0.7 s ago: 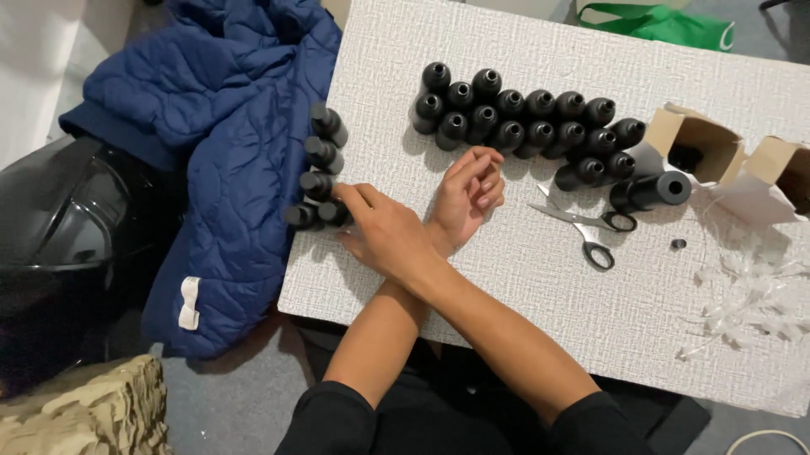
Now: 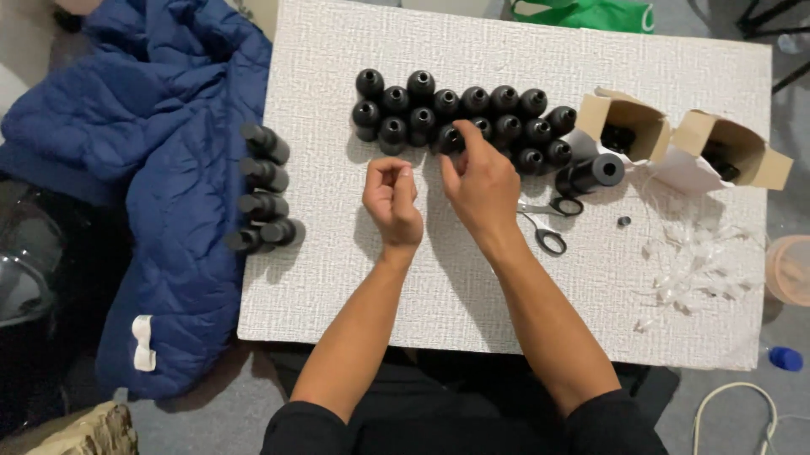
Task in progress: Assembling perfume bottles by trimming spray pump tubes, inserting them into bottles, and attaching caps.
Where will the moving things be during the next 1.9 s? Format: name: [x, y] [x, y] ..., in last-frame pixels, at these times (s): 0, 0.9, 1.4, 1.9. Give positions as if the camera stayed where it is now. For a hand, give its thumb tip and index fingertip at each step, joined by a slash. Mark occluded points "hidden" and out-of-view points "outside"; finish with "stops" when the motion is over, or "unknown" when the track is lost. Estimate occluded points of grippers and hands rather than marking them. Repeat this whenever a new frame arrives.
uncapped black perfume bottle: [451, 139] [460, 209] [467, 216] [466, 216]
left hand: [406, 170]/[409, 168] [490, 204]/[484, 197] [502, 235]/[487, 216] [497, 230]/[486, 214]
right hand: [445, 159]/[456, 124] [621, 134]/[620, 129] [611, 128]/[607, 127] [625, 133]/[605, 126]

